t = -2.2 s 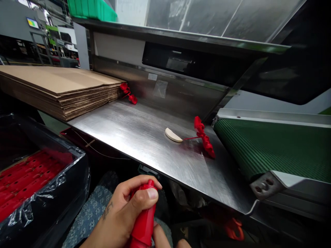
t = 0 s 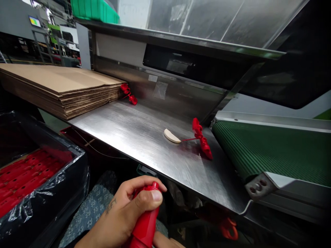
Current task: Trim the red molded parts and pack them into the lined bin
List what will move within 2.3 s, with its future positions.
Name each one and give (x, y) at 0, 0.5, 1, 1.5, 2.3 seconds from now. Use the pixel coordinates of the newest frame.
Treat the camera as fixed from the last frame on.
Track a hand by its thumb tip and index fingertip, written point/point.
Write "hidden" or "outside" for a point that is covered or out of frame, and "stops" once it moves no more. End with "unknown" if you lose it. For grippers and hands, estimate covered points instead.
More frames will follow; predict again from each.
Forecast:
red molded part: (145, 218) (132, 203) (123, 185) (120, 187) (122, 194)
slim metal trimming knife: hidden (183, 184) (144, 123) stops
cream half-round pad: (172, 136) (172, 136) (168, 130) (113, 172) hidden
left hand: (159, 191)/(162, 188) (142, 172)/(149, 169) (129, 172)/(131, 161) (129, 186)/(127, 155) (124, 179)/(128, 157)

